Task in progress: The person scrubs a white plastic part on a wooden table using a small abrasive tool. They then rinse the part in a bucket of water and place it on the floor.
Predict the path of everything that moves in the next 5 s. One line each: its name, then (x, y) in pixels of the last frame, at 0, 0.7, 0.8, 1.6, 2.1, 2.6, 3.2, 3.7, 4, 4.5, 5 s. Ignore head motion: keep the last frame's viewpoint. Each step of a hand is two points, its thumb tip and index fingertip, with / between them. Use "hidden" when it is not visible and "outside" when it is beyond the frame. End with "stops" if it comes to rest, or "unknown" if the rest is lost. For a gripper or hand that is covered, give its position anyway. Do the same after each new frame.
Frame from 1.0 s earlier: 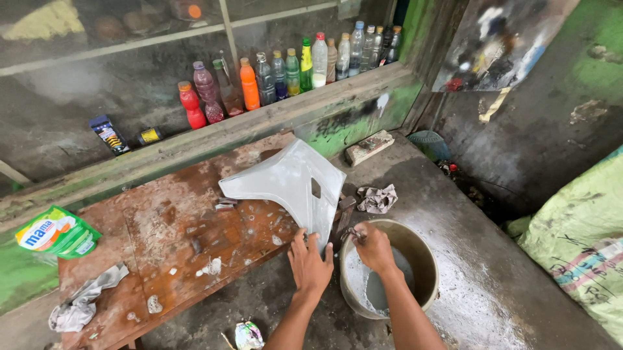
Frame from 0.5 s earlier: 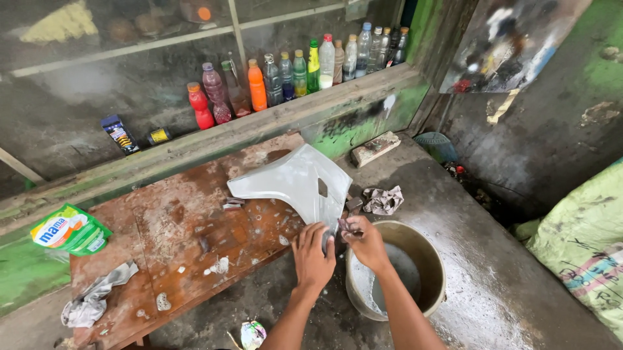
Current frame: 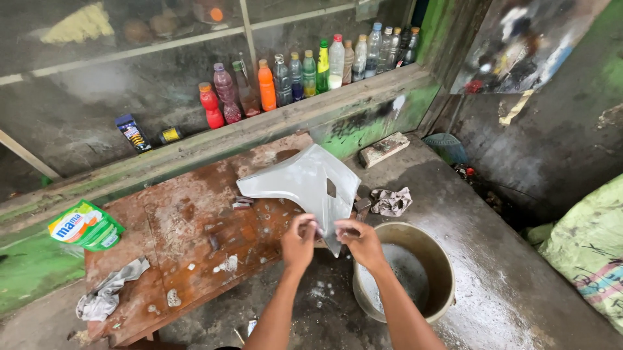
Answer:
white plastic fairing panel: (313, 182) (314, 183) (318, 178) (431, 195) (421, 201) (427, 199) (420, 202) (417, 203) (415, 201) (420, 197) (424, 197)
small folded sandpaper piece: (311, 230) (275, 232) stops
left hand: (317, 224)/(317, 217) (304, 222)/(301, 218) (321, 224)/(309, 214) (415, 251)/(408, 231) (403, 261)/(396, 245) (415, 256)/(408, 252) (406, 258)/(400, 251) (404, 262)/(402, 253) (405, 260)/(404, 250) (410, 254)/(407, 247) (408, 254)/(405, 247)
right hand: (336, 233)/(334, 223) (336, 236)/(338, 225) (342, 236)/(345, 224) (422, 258)/(429, 251) (412, 272)/(418, 261) (429, 308)/(423, 302) (441, 216)/(433, 219) (416, 240)/(428, 217) (410, 261)/(415, 240) (424, 300)/(421, 296) (447, 254)/(430, 254)

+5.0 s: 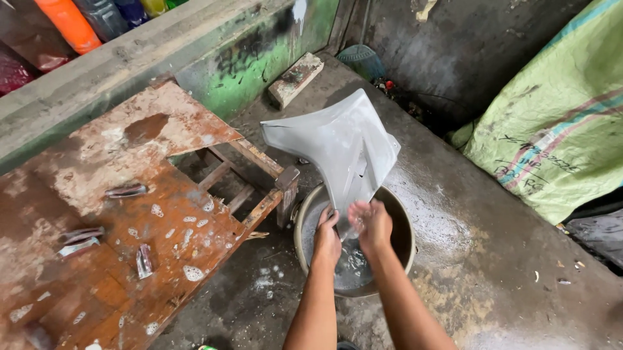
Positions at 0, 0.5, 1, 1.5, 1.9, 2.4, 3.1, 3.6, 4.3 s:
white plastic fairing panel: (340, 146) (336, 148) (332, 149) (330, 149) (332, 150) (321, 155) stops
left hand: (336, 210)/(332, 201) (336, 209)/(333, 200) (334, 213)/(337, 201) (335, 210)/(332, 200) (331, 210)/(328, 202) (324, 210)/(323, 205) (323, 209)/(318, 200) (334, 206)/(325, 193) (337, 160)/(331, 143)
right hand: (377, 197)/(360, 202) (351, 206)/(351, 182) (348, 253)/(341, 231) (362, 246)/(355, 247) (373, 209)/(360, 215) (352, 193)/(357, 186) (363, 205)/(365, 194) (364, 203)/(367, 187) (356, 158)/(366, 141)

